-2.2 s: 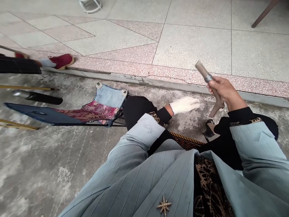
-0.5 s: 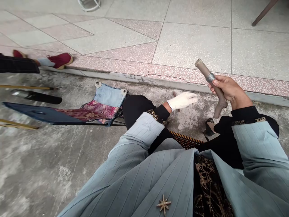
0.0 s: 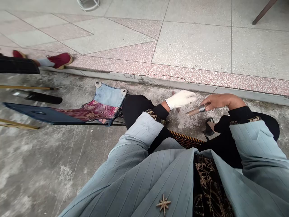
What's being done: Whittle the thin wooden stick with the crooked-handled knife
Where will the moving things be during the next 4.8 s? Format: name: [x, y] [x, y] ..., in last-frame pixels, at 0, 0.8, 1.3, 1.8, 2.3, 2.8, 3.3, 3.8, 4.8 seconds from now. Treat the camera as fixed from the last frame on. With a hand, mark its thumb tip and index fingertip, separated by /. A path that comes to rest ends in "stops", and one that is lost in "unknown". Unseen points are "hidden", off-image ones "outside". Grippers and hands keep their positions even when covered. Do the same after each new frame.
crooked wooden-handled knife with wire wrap: [206, 107] [204, 103] [211, 86] [207, 109] [210, 87] [208, 105] [208, 89] [208, 105] [211, 100]
left hand: [196, 98]/[194, 102] [195, 99]/[194, 102] [199, 99]/[195, 105] [196, 98]/[195, 102] [199, 103]/[195, 107] [196, 97]/[194, 101] [200, 105]/[195, 109] [195, 96]/[194, 100] [195, 97]/[194, 100]
right hand: [206, 110]/[202, 108] [204, 106]/[198, 104] [207, 85]/[203, 83] [209, 112]/[201, 110] [206, 89]/[204, 84] [208, 108]/[199, 104] [205, 91]/[204, 86] [207, 108]/[199, 104] [210, 105]/[201, 100]

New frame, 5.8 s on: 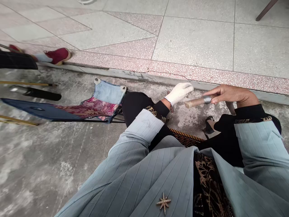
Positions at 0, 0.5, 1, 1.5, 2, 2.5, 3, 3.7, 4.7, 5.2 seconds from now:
crooked wooden-handled knife with wire wrap: [212, 99] [208, 86] [212, 95] [212, 87] [211, 95] [211, 90] [216, 86] hidden [209, 104] [211, 85]
left hand: [193, 88]/[192, 92] [201, 103]/[198, 109] [197, 95]/[196, 98] [201, 102]/[199, 105] [193, 89]/[193, 92] [200, 102]/[198, 105] [195, 92]/[194, 96] [196, 98]/[195, 100] stops
right hand: [211, 103]/[202, 98] [204, 88]/[203, 83] [211, 99]/[202, 93] [207, 90]/[208, 86] [209, 97]/[201, 92] [209, 93]/[208, 89] [211, 88]/[205, 82] unknown

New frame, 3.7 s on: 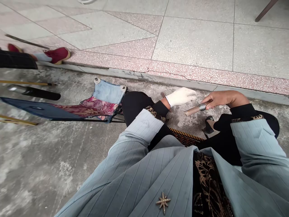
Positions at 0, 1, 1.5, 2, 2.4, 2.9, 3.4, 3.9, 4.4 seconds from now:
crooked wooden-handled knife with wire wrap: hidden [209, 104] [211, 84] [216, 81] [207, 102] [219, 82] [227, 74] [243, 67] [214, 78]
left hand: [196, 98]/[195, 100] [196, 98]/[194, 101] [198, 98]/[196, 102] [199, 98]/[198, 103] [198, 97]/[198, 100] [195, 83]/[201, 93] [192, 89]/[195, 93] [186, 101]/[188, 102] [194, 79]/[199, 70]

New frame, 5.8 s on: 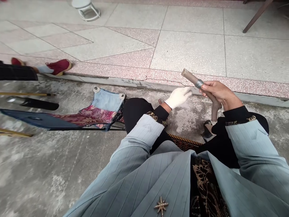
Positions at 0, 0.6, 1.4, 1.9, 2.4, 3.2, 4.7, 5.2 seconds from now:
crooked wooden-handled knife with wire wrap: [204, 88] [205, 109] [206, 89] [203, 113] [209, 88] [211, 92] [205, 92] [206, 103]
left hand: [191, 92]/[190, 94] [191, 103]/[195, 102] [189, 98]/[191, 96] [193, 100]/[195, 102] [194, 102]/[195, 105] [190, 97]/[192, 100] [195, 106]/[194, 107] [192, 100]/[194, 102]
right hand: [200, 87]/[201, 90] [203, 112]/[201, 111] [200, 87]/[201, 89] [205, 116]/[200, 113] [204, 87]/[205, 89] [207, 93]/[204, 94] [203, 94]/[204, 94] [204, 107]/[201, 107]

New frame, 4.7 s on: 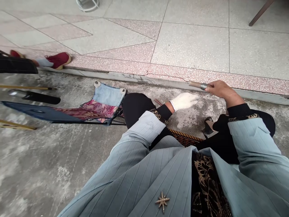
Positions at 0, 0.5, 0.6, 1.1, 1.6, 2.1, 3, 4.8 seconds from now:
crooked wooden-handled knife with wire wrap: [208, 88] [209, 98] [214, 87] [209, 87] [202, 103] [211, 85] [213, 90] [210, 72]
left hand: [197, 101]/[196, 103] [194, 96]/[196, 98] [195, 94]/[196, 98] [197, 101]/[196, 102] [190, 95]/[193, 96] [197, 102]/[196, 104] [196, 94]/[197, 98] [194, 81]/[194, 86]
right hand: [205, 90]/[206, 90] [207, 103]/[203, 103] [210, 89]/[208, 91] [206, 89]/[209, 89] [202, 107]/[203, 108] [206, 87]/[207, 87] [210, 90]/[208, 92] [206, 72]/[205, 78]

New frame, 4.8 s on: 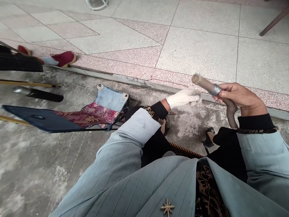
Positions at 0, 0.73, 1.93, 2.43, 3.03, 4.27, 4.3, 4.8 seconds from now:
crooked wooden-handled knife with wire wrap: [220, 94] [206, 109] [206, 110] [221, 89] [207, 112] [213, 106] [217, 102] [210, 100]
left hand: [201, 98]/[201, 103] [199, 108]/[197, 110] [199, 106]/[198, 109] [201, 107]/[200, 110] [199, 105]/[199, 106] [200, 105]/[200, 107] [201, 104]/[201, 106] [201, 108]/[198, 111]
right hand: [216, 95]/[213, 98] [205, 112]/[206, 112] [205, 114]/[203, 114] [215, 90]/[216, 92] [207, 115]/[203, 112] [212, 111]/[208, 109] [214, 106]/[211, 104] [208, 103]/[209, 103]

